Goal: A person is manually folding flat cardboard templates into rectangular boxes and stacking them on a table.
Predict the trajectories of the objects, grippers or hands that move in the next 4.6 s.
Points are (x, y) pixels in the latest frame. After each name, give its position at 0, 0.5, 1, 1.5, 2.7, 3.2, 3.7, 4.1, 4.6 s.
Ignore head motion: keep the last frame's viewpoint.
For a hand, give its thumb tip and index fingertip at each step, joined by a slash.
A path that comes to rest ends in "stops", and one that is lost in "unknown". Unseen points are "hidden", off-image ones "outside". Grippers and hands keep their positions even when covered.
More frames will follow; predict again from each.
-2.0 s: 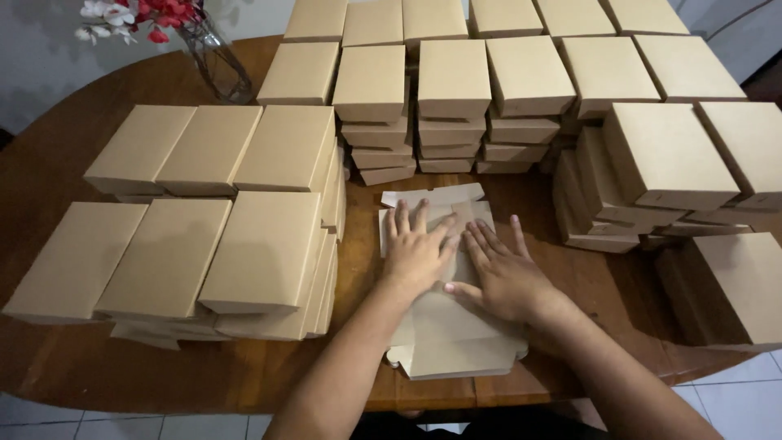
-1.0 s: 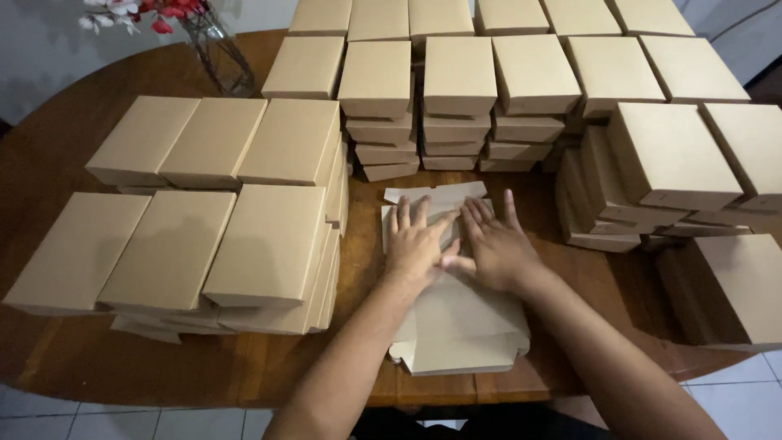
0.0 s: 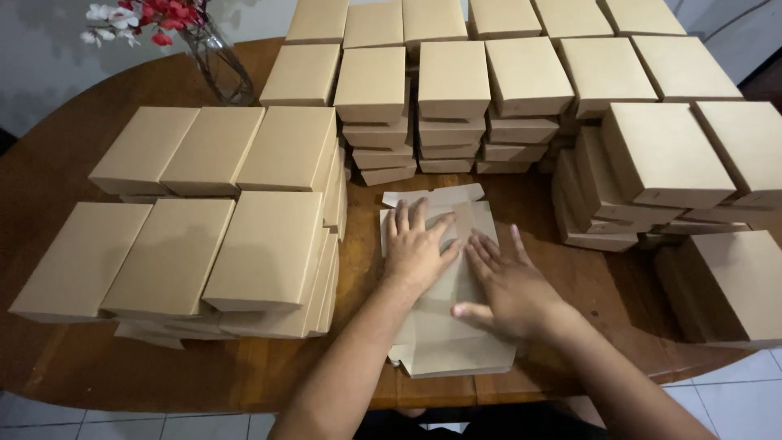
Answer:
left hand: (457, 247)/(453, 221) (428, 242)/(441, 209) (409, 240)/(372, 219) (409, 244)/(410, 242) (420, 283)/(402, 246) (420, 248)/(394, 214) (424, 275)/(397, 241) (422, 247)/(392, 217) (439, 273)/(399, 240)
right hand: (447, 315)/(467, 252) (468, 236)/(472, 198) (443, 241)/(442, 209) stops

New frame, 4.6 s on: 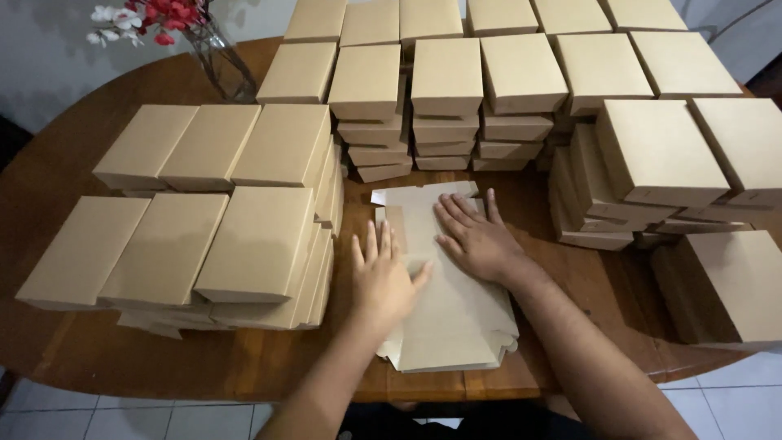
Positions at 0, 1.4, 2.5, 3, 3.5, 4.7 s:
left hand: (432, 268)/(393, 235) (385, 223)/(382, 206) (371, 263)/(408, 241) (432, 257)/(427, 227) (441, 263)/(431, 221) (442, 266)/(433, 222)
right hand: (435, 236)/(435, 207) (476, 218)/(487, 198) (512, 244)/(475, 245) (444, 259)/(440, 217) (451, 254)/(434, 218) (440, 251)/(439, 219)

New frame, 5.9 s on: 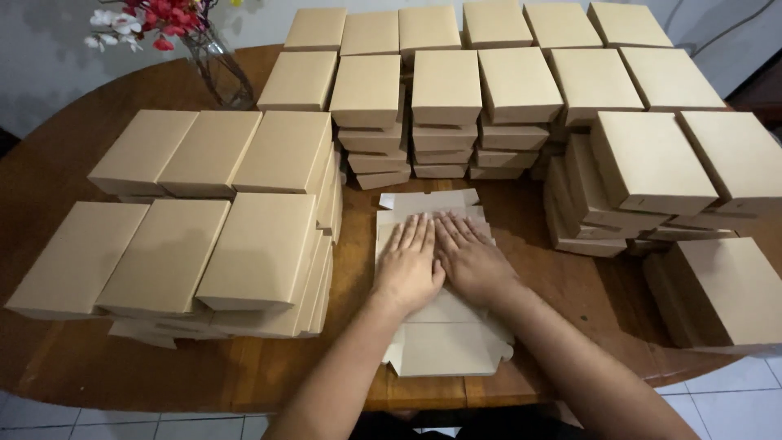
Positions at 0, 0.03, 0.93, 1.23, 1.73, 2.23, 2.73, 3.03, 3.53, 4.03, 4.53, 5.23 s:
flat cardboard box template: (440, 275) (440, 275) (439, 261) (441, 261) (440, 262) (445, 253) (446, 263) (448, 260) (445, 279) stops
left hand: (440, 269)/(426, 226) (440, 269)/(432, 225) (417, 225)/(400, 208) (414, 225)/(398, 211) (394, 208)/(398, 201) (431, 243)/(428, 223) (444, 236)/(447, 233) (445, 234)/(446, 229) (459, 235)/(444, 233) (452, 230)/(451, 223) (448, 227)/(448, 228) (455, 231)/(448, 234)
right hand: (436, 256)/(437, 223) (437, 257)/(435, 224) (493, 266)/(465, 226) (504, 280)/(456, 238) (489, 250)/(461, 227) (494, 192)/(498, 194) (499, 199)/(495, 201) (498, 198)/(502, 205) (459, 232)/(462, 227) (478, 216)/(477, 214) (468, 218)/(466, 223) (468, 219)/(467, 221)

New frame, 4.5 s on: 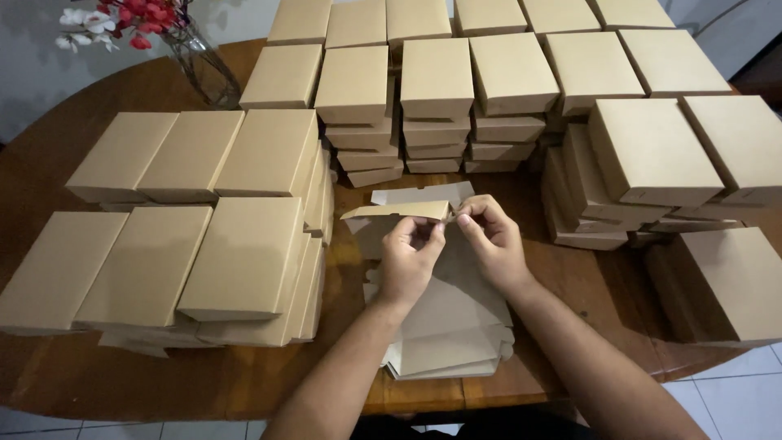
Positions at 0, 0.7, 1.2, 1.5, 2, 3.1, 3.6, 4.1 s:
left hand: (441, 226)/(441, 226) (448, 230)/(442, 233) (459, 224)/(451, 227) (451, 223)/(444, 229) (451, 224)/(446, 225) (440, 238)/(443, 240) (450, 236)/(451, 243) (443, 228)/(447, 234)
right hand: (462, 216)/(460, 220) (461, 217)/(460, 219) (467, 222)/(469, 223) (465, 219)/(467, 222) (457, 222)/(458, 225) (458, 227)/(459, 226) (462, 221)/(459, 225) (450, 239)/(448, 233)

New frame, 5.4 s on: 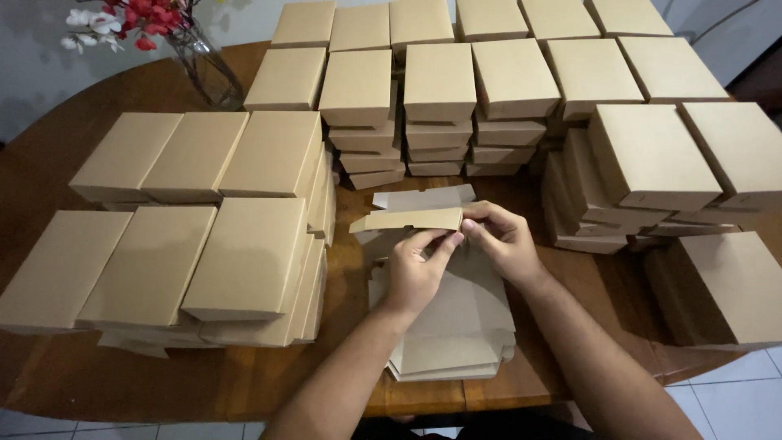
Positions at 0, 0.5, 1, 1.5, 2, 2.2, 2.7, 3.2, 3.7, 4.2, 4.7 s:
flat cardboard box template: (445, 281) (443, 281) (439, 279) (438, 275) (432, 271) (435, 269) (438, 265) (438, 261) (429, 265) (435, 268) (436, 269)
left hand: (463, 232)/(459, 231) (461, 235)/(456, 229) (460, 238)/(455, 222) (451, 248)/(456, 237) (384, 225)/(350, 193) (379, 218)/(349, 188) (380, 208)/(386, 188) (378, 204)/(388, 193) (389, 212)/(394, 211) (397, 215)/(378, 207) (397, 215)/(382, 211)
right hand: (461, 223)/(455, 216) (461, 218)/(453, 211) (463, 221)/(458, 206) (469, 216)/(480, 227) (461, 213)/(465, 204) (471, 212)/(473, 198) (483, 201)/(486, 205) (456, 202)/(462, 197) (413, 206)/(416, 207) (412, 212)/(412, 214) (414, 216)/(412, 218)

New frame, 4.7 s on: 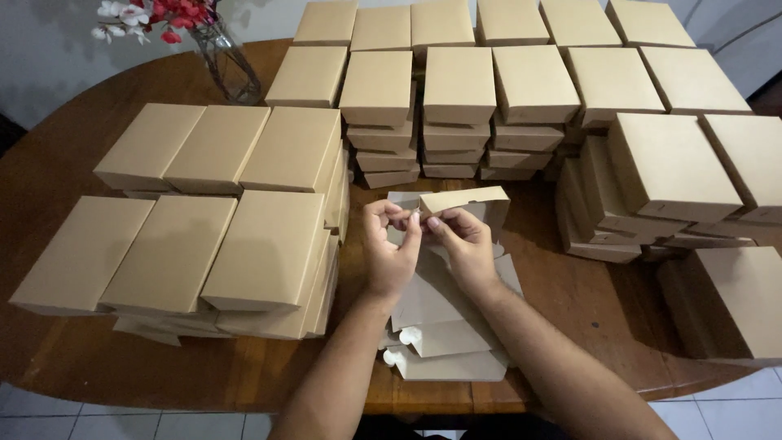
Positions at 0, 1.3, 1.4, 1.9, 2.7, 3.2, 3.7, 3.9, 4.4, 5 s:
left hand: (414, 216)/(399, 211) (419, 218)/(420, 222) (421, 218)/(421, 221) (421, 220)/(426, 220) (431, 221)/(431, 218) (399, 213)/(394, 211) (398, 212)/(392, 179) (395, 218)/(391, 178) (406, 212)/(394, 173) (400, 217)/(392, 169)
right hand: (430, 218)/(428, 219) (431, 220)/(433, 223) (428, 219)/(432, 223) (435, 214)/(439, 221) (433, 218)/(431, 219) (471, 213)/(504, 232) (481, 213)/(499, 223) (490, 208)/(500, 222) stops

